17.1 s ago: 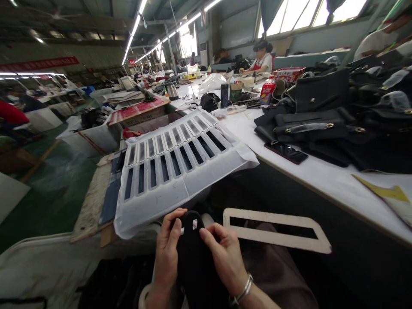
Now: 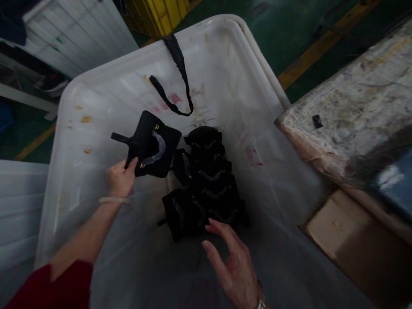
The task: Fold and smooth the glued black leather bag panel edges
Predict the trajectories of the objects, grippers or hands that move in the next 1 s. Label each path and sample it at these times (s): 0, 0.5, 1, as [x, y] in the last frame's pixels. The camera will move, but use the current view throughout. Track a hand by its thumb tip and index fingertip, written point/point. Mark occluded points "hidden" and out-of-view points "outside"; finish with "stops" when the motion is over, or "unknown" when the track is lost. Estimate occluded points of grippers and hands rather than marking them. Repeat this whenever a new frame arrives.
black leather handbag with wrapped handle: [153, 146] [161, 159] [166, 167]
right hand: [210, 242]/[210, 222] [203, 249]/[202, 233] [203, 248]/[199, 240]

